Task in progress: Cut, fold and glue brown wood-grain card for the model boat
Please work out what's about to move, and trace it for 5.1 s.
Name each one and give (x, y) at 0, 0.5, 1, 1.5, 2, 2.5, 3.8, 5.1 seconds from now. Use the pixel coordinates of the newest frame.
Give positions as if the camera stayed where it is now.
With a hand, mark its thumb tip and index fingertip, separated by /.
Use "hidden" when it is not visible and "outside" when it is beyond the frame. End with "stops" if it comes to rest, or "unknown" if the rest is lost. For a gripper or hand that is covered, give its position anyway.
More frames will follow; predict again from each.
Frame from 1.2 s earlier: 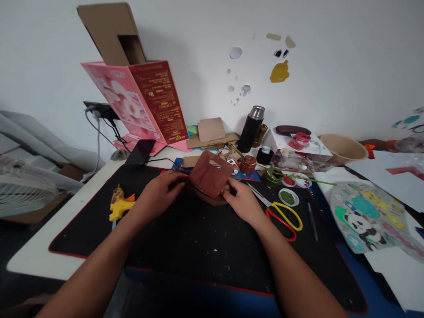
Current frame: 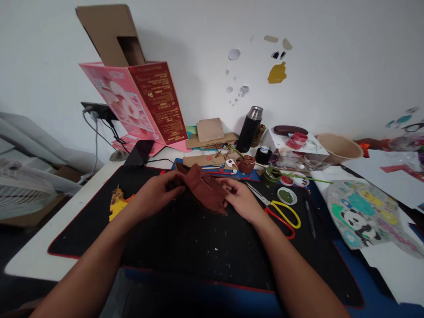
brown cardboard model boat with sail: (205, 188) (204, 192) (196, 186) (194, 186) (195, 177) (195, 176) (186, 173) (186, 173)
yellow hot glue gun: (117, 205) (117, 205) (117, 205) (117, 205) (117, 205) (117, 205) (110, 194) (204, 161)
left hand: (186, 188)/(188, 184) (192, 183)/(196, 181) (186, 188)/(189, 172) (195, 197)/(194, 190) (185, 184)/(186, 181) (186, 173)/(186, 168) (125, 205)/(143, 199) unknown
right hand: (217, 191)/(213, 184) (213, 192)/(210, 185) (217, 192)/(213, 189) (214, 194)/(211, 192) (214, 195)/(210, 194) (217, 186)/(213, 187) (178, 221)/(175, 223) (192, 181)/(193, 183)

